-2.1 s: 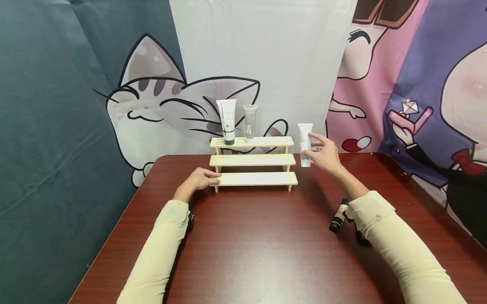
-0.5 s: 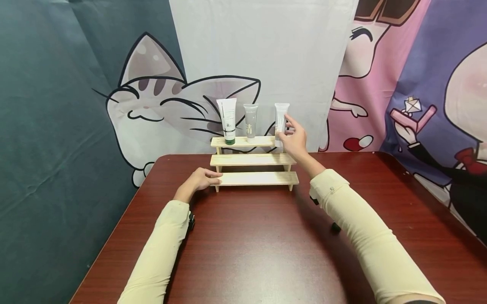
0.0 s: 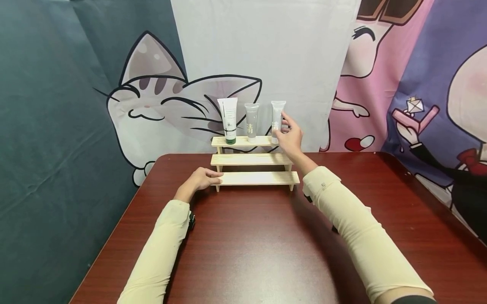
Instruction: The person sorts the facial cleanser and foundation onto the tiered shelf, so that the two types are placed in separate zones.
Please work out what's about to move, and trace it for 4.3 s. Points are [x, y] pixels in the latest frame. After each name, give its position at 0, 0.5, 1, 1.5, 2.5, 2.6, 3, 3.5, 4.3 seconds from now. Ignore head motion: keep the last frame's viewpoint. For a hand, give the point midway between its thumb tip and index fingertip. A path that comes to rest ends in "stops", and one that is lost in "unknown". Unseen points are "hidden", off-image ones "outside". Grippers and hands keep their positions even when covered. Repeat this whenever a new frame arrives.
right hand: [278, 119] [274, 120] [273, 122] [273, 125] [287, 140] [290, 143] [301, 150] [317, 162] [344, 188]

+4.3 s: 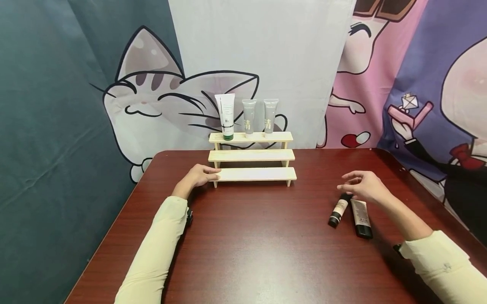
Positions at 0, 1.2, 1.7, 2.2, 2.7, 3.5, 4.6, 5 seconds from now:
slim black and beige foundation tube: [340, 209] [337, 208] [335, 207] [332, 205] [329, 199] [316, 187] [289, 171] [276, 164]
right hand: [340, 184] [339, 198] [333, 197] [328, 195] [325, 186] [314, 175] [288, 158] [275, 154]

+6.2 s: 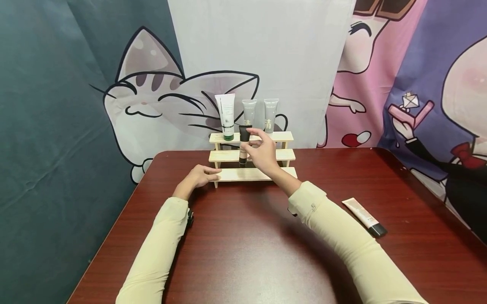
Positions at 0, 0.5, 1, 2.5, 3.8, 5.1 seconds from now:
slim black and beige foundation tube: [243, 146] [235, 142] stops
right hand: [242, 136] [233, 132] [231, 132] [231, 136] [233, 137] [261, 147]

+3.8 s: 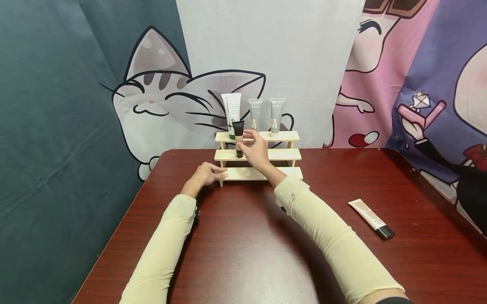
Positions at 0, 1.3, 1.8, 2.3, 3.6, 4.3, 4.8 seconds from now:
right hand: [239, 136] [267, 146] [285, 156] [301, 163] [350, 191] [363, 201] [358, 209]

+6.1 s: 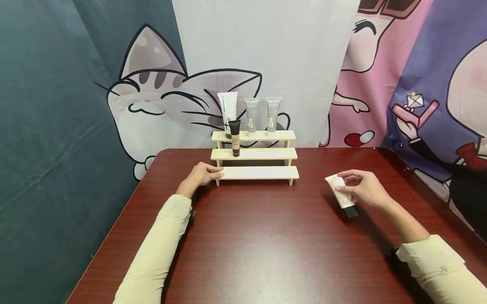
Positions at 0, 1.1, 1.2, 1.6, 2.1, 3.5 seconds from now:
pale pink foundation tube with black cap: [342, 195] [314, 173] [311, 171] [301, 166] [291, 160] [270, 142]
right hand: [338, 183] [316, 160] [314, 158] [304, 152] [294, 147] [274, 131]

